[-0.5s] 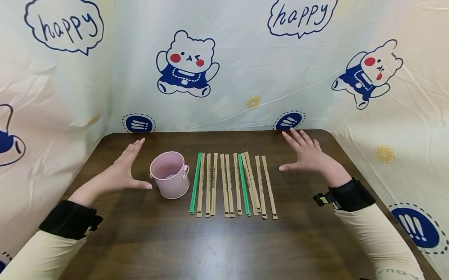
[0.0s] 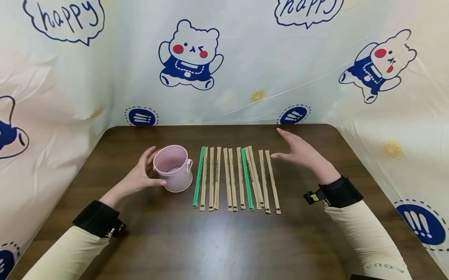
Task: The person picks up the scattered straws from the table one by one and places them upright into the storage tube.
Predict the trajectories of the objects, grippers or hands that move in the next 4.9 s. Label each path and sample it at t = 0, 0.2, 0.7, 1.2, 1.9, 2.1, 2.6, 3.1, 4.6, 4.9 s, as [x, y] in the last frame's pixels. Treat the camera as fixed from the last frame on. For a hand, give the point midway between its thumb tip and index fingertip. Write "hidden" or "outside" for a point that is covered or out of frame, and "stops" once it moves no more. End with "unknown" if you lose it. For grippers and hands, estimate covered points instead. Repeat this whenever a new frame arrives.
brown paper-wrapped straw: [273, 181] [273, 181] [273, 181] [273, 181] [274, 182] [277, 185] [275, 181] [275, 179] [275, 146] [266, 133]
left hand: [154, 164] [160, 165] [164, 165] stops
right hand: [269, 143] [263, 147] [266, 162] [266, 162] [265, 166] [264, 165] [266, 165] [267, 162] [267, 130] [259, 121]

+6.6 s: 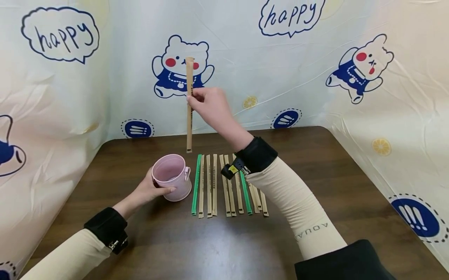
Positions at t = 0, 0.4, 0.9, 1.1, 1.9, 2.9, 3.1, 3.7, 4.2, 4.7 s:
brown paper-wrapped straw: [189, 105] [173, 115] [167, 137] [165, 143] [159, 151] [148, 162] stops
right hand: [180, 99] [163, 111] [155, 132] [154, 140] [150, 153] [144, 166] [145, 168] [187, 135] [215, 125] [244, 137]

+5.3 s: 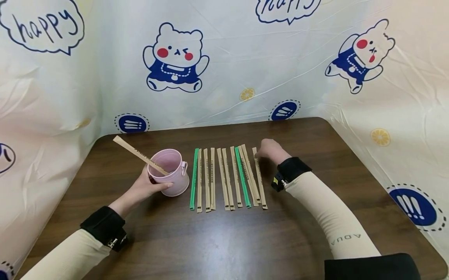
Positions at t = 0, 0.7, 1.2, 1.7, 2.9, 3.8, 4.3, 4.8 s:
brown paper-wrapped straw: [260, 178] [260, 178] [260, 180] [265, 178] [264, 159] [227, 109] [190, 104] [166, 118]
right hand: [253, 155] [251, 161] [250, 162] [250, 161] [255, 143] [222, 94] [182, 88] [157, 106]

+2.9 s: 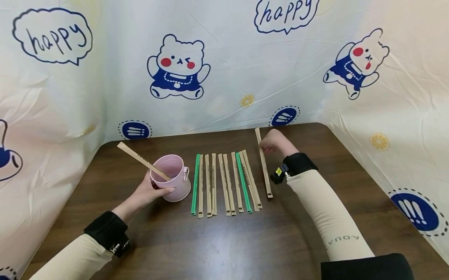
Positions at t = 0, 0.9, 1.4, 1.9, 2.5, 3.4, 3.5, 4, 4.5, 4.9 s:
brown paper-wrapped straw: [264, 163] [228, 115] [193, 110] [171, 124] [166, 147] [154, 155] [151, 155] [158, 153] stops
right hand: [256, 148] [223, 100] [185, 95] [161, 112] [154, 144] [154, 160] [156, 159] [199, 146] [240, 148] [247, 157]

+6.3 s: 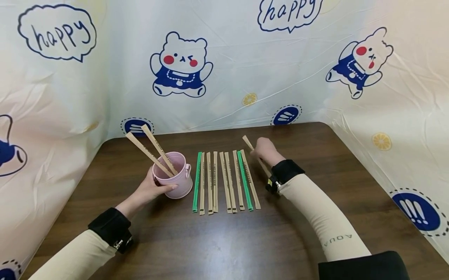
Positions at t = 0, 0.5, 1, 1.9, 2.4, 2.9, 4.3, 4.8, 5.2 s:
brown paper-wrapped straw: [260, 161] [244, 134] [222, 112] [171, 123] [171, 143] [168, 151] [157, 150] stops
right hand: [249, 154] [233, 126] [212, 106] [159, 118] [160, 143] [162, 155] [238, 140] [246, 162] [243, 166]

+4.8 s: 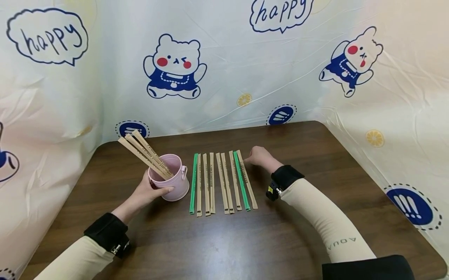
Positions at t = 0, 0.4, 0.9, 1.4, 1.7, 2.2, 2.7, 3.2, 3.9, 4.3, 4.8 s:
brown paper-wrapped straw: [247, 179] [247, 179] [252, 180] [254, 178] [254, 175] [253, 160] [242, 136] [209, 115] [167, 128] [163, 147] [166, 155]
right hand: [242, 163] [239, 167] [238, 169] [242, 166] [244, 162] [242, 147] [233, 123] [198, 107] [154, 125] [152, 146] [157, 159]

